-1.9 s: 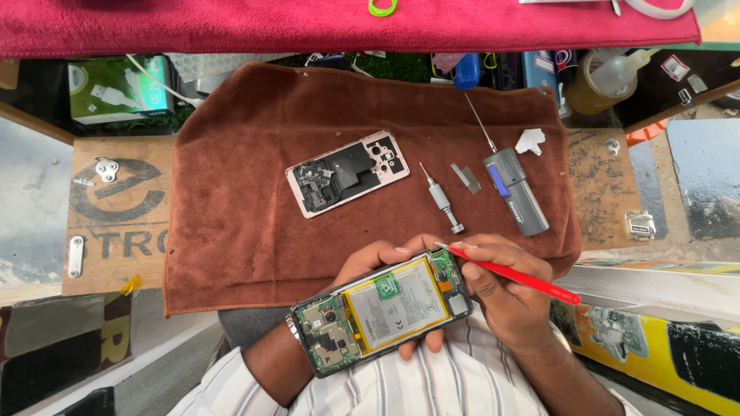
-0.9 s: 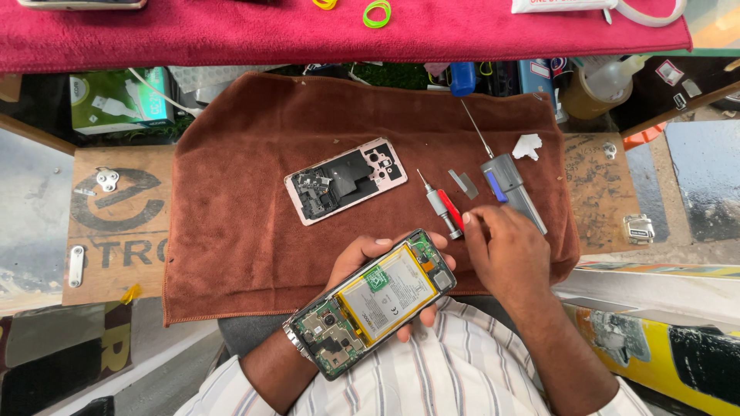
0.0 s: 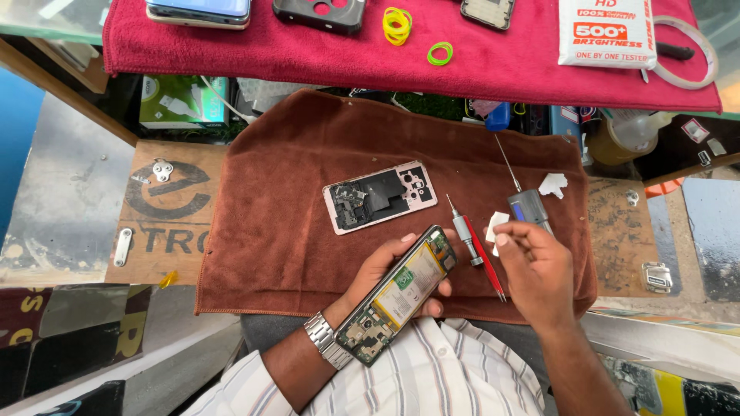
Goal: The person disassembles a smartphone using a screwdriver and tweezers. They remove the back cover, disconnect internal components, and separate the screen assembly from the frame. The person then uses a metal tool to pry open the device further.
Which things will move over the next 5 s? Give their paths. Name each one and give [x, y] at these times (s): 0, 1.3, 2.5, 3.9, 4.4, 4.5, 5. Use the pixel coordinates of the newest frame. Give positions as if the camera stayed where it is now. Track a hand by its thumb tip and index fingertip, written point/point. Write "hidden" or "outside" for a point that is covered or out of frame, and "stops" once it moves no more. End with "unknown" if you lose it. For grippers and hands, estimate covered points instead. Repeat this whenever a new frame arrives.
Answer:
opened smartphone with cracked screen: [394, 296] [450, 316] [449, 307] [471, 322] [468, 323] [469, 323] [463, 325]
small metal razor blade: [497, 229] [521, 262] [491, 259] [518, 264] [505, 259] [505, 259] [498, 274]
left hand: [410, 234]/[454, 234] [465, 290]/[450, 273] [455, 275]/[431, 231] [459, 293]/[488, 248] [457, 289]/[481, 250] [459, 288]/[482, 251] [450, 284]/[471, 243]
right hand: [502, 238]/[496, 229] [513, 280]/[509, 259] [488, 257]/[480, 253] [501, 280]/[493, 271] [496, 278]/[487, 266] [494, 277]/[487, 267] [481, 293]/[481, 288]

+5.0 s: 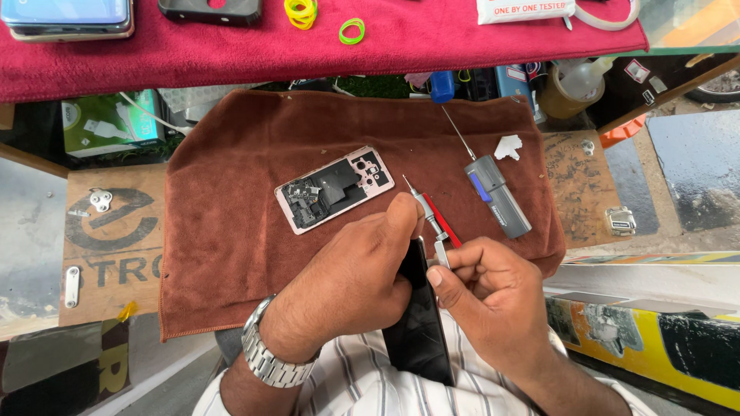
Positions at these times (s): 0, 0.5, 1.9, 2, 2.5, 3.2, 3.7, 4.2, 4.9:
opened smartphone with cracked screen: [416, 312] [416, 312] [425, 266] [463, 312] [461, 304] [440, 299] stops
small metal razor blade: [441, 257] [438, 257] [455, 248] [472, 258] [467, 269] [453, 264] [457, 280] [477, 283] [488, 280]
left hand: [401, 272]/[413, 228] [399, 265]/[411, 232] [410, 278]/[435, 244] [422, 282]/[458, 244] [431, 276]/[446, 233] [420, 254]/[433, 221] [417, 247]/[430, 216] [455, 269]/[436, 224] [452, 273]/[437, 222]
right hand: [436, 276]/[437, 270] [438, 274]/[434, 269] [470, 273]/[461, 276] [487, 280]/[473, 282] [469, 290]/[473, 282] [459, 278]/[453, 284] [456, 299]/[457, 301] [479, 290]/[473, 291] [445, 305]/[461, 284]

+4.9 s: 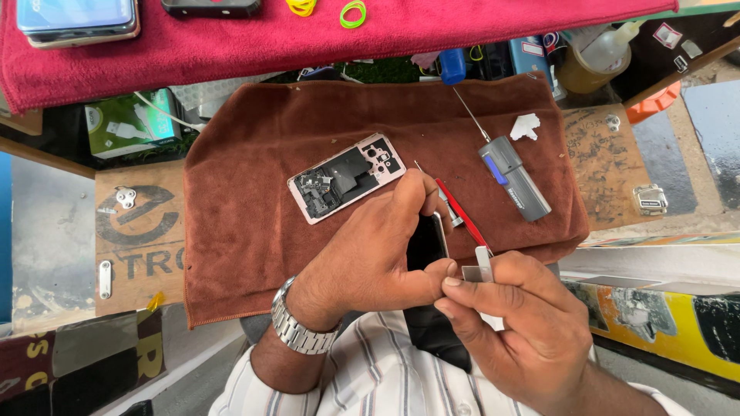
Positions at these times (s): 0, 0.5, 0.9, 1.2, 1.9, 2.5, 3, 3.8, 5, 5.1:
small metal razor blade: [483, 275] [495, 252] [469, 258] [448, 244] [440, 237] [440, 235] [450, 261] [446, 263] [470, 266] [471, 266]
left hand: [446, 269]/[427, 215] [432, 269]/[430, 210] [428, 294]/[415, 222] [431, 297]/[417, 226] [426, 291]/[415, 221] [428, 290]/[409, 221] [427, 290]/[410, 220] [428, 291]/[406, 225] [407, 182]/[411, 193] [415, 188]/[432, 176]
right hand: [438, 303]/[454, 281] [481, 289]/[478, 275] [465, 280]/[484, 242] [451, 268]/[456, 239] [446, 258]/[440, 231] [450, 252]/[439, 232] [449, 281]/[450, 262] [452, 279]/[449, 266] [468, 290]/[472, 266] [470, 291]/[474, 267]

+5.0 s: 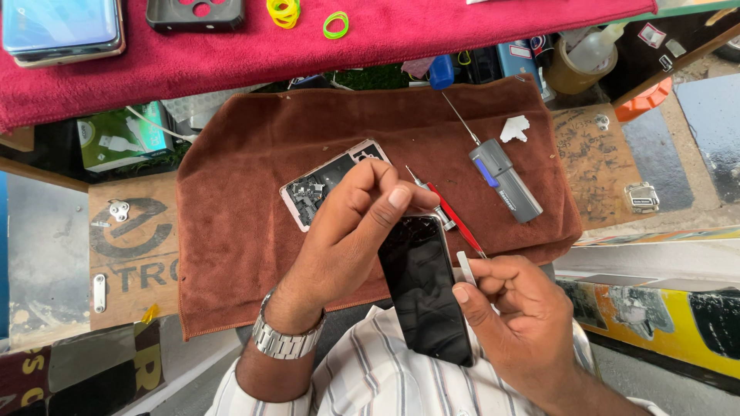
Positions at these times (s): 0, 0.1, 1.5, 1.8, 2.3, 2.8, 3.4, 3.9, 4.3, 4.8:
small metal razor blade: [465, 270] [465, 270] [467, 275] [466, 280] [459, 270] [459, 275] [461, 288] [463, 297] [448, 287] [448, 288]
left hand: [398, 189]/[403, 200] [406, 196]/[423, 182] [438, 246]/[441, 218] [438, 247]/[439, 222] [456, 258]/[436, 220] [450, 259]/[435, 220] [442, 255]/[428, 215] [446, 261]/[433, 223] [431, 254]/[422, 223] [428, 256]/[426, 221]
right hand: [463, 294]/[467, 270] [465, 295]/[469, 271] [469, 295]/[469, 287] [468, 302]/[469, 297] [467, 292]/[468, 300] [464, 290]/[463, 299] [461, 307]/[469, 316] [462, 323]/[475, 335] [451, 307]/[456, 314] [451, 310]/[459, 317]

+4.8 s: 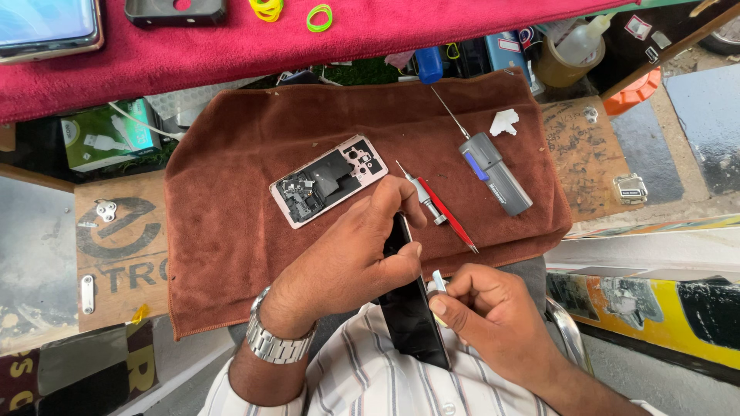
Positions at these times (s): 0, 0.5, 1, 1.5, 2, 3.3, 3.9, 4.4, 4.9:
opened smartphone with cracked screen: [409, 294] [404, 295] [407, 295] [385, 227] [350, 243] [358, 236] stops
small metal razor blade: [437, 283] [440, 293] [436, 292] [424, 225] hidden [378, 220] [389, 220] stops
left hand: [414, 251]/[412, 216] [410, 255]/[407, 221] [410, 250]/[407, 222] [359, 186]/[341, 174] [336, 241]/[321, 230] [385, 246]/[374, 221] [387, 245]/[377, 221] [388, 253]/[374, 214] [387, 245]/[374, 213]
right hand: [440, 305]/[449, 312] [440, 316]/[452, 324] [439, 312]/[450, 320] [430, 238]/[436, 233] [393, 238]/[387, 229] [388, 221]/[382, 219] [387, 220]/[383, 220] [402, 218]/[395, 214] [409, 218]/[399, 215]

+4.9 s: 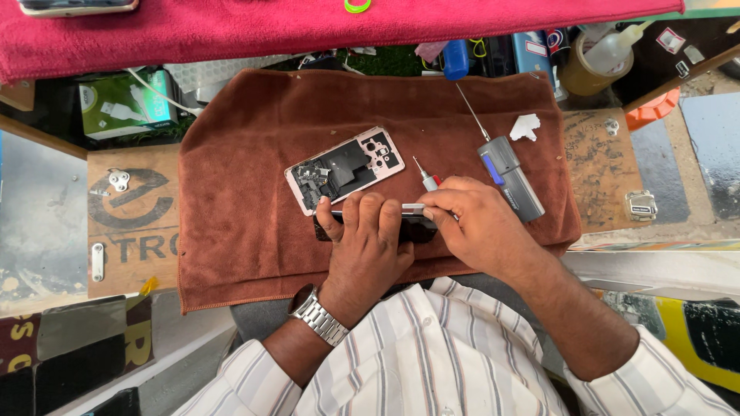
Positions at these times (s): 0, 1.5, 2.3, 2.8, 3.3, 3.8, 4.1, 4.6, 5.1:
small metal razor blade: [413, 208] [414, 214] [416, 212] [417, 215] [458, 216] [431, 206] [466, 201] [471, 195] [477, 189]
right hand: [430, 211]/[420, 206] [434, 217]/[423, 210] [428, 215]/[422, 214] [425, 217]/[419, 217] [463, 221]/[455, 218] [443, 207]/[435, 197] [474, 198]/[467, 185] [473, 195]/[468, 179] [587, 59]/[590, 58]

